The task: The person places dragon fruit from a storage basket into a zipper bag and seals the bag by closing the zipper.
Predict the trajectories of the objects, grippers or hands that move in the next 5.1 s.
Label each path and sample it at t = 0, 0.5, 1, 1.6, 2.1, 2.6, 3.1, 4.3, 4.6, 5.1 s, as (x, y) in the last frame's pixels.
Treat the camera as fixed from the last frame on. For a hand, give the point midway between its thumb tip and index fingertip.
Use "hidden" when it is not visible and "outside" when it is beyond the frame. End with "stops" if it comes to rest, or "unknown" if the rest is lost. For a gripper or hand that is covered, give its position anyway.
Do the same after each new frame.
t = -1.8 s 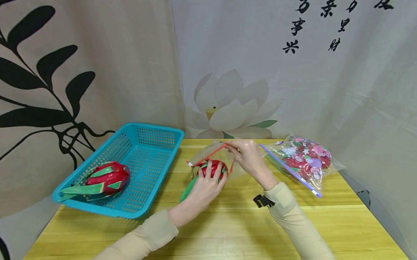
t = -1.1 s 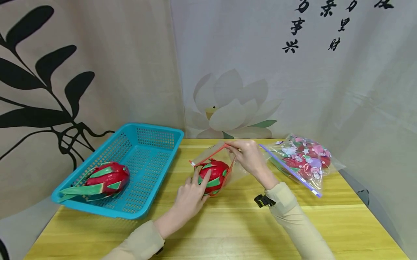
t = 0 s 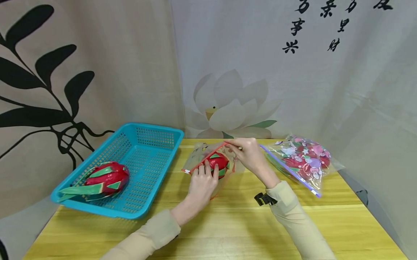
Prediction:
clear zipper bag with red seal: (212, 162) (213, 163) (211, 162) (214, 164) (211, 164) (210, 163) (212, 162) (218, 160) (221, 156) (218, 154)
red dragon fruit: (216, 165) (216, 165) (218, 162) (214, 160) (211, 159) (210, 157) (204, 158) stops
left hand: (211, 171) (208, 175) (215, 169) (210, 163) (206, 163) (207, 159) (202, 170) (187, 159) (187, 149) (184, 147)
right hand: (221, 144) (222, 144) (220, 148) (225, 149) (229, 152) (227, 148) (228, 141) (234, 138) (236, 132) (235, 128)

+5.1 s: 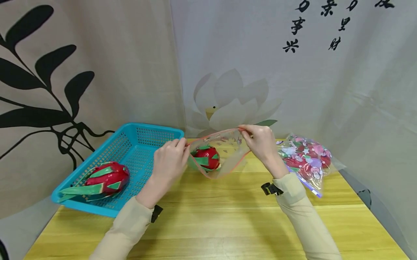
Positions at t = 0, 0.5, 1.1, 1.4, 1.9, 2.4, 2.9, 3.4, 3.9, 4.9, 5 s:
clear zipper bag with red seal: (218, 154) (216, 159) (214, 161) (214, 161) (214, 161) (215, 162) (215, 164) (215, 164) stops
red dragon fruit: (107, 179) (107, 179) (107, 179) (107, 179) (110, 179) (110, 179) (112, 179) (120, 172) (134, 161) (168, 158) (173, 159)
left hand: (184, 147) (183, 159) (167, 160) (138, 159) (118, 177) (112, 181) (114, 179) (120, 171) (132, 164) (165, 166) (170, 167)
right hand: (235, 128) (232, 133) (231, 133) (231, 133) (231, 133) (232, 135) (232, 139) (232, 138) (232, 137) stops

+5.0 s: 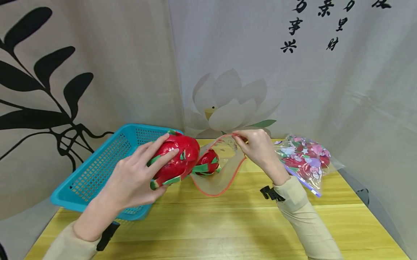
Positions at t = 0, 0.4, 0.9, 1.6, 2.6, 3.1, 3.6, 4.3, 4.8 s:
clear zipper bag with red seal: (217, 163) (225, 163) (224, 151) (213, 157) (212, 159) (213, 158) (216, 160) (219, 163) (219, 161)
red dragon fruit: (171, 159) (196, 166) (210, 168) (209, 167) (210, 164) (211, 165) (213, 168) stops
left hand: (169, 168) (191, 174) (209, 179) (211, 176) (211, 170) (215, 171) (211, 166) (206, 169) (196, 161)

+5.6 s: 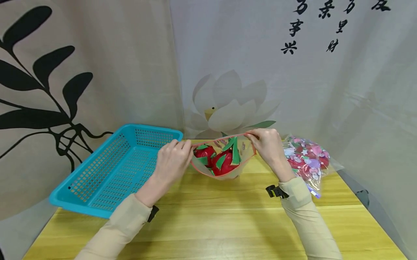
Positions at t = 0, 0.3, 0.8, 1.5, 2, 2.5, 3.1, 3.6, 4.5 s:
clear zipper bag with red seal: (222, 156) (222, 164) (222, 165) (225, 158) (231, 167) (233, 171) (231, 173) (246, 174) (247, 175)
red dragon fruit: (204, 155) (204, 161) (203, 160) (203, 168) (212, 178) (213, 175) (212, 174) (207, 176) (208, 176)
red dragon fruit: (225, 161) (224, 169) (225, 167) (234, 167) (239, 169) (242, 175) (241, 180) (248, 182) (251, 182)
left hand: (185, 148) (184, 151) (183, 147) (186, 140) (197, 169) (196, 160) (202, 160) (199, 162) (200, 158)
right hand: (241, 135) (241, 148) (250, 158) (259, 135) (265, 142) (268, 152) (234, 150) (201, 161) (207, 159)

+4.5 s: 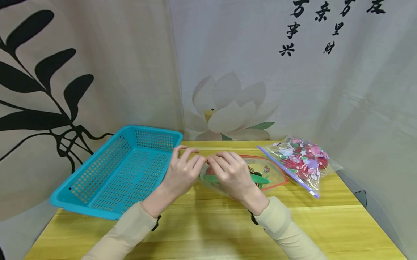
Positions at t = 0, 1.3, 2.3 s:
clear zipper bag with red seal: (246, 174) (229, 175) (232, 173)
red dragon fruit: (250, 181) (241, 179) (241, 175)
left hand: (199, 158) (194, 157) (190, 159)
right hand: (206, 159) (247, 160) (271, 159)

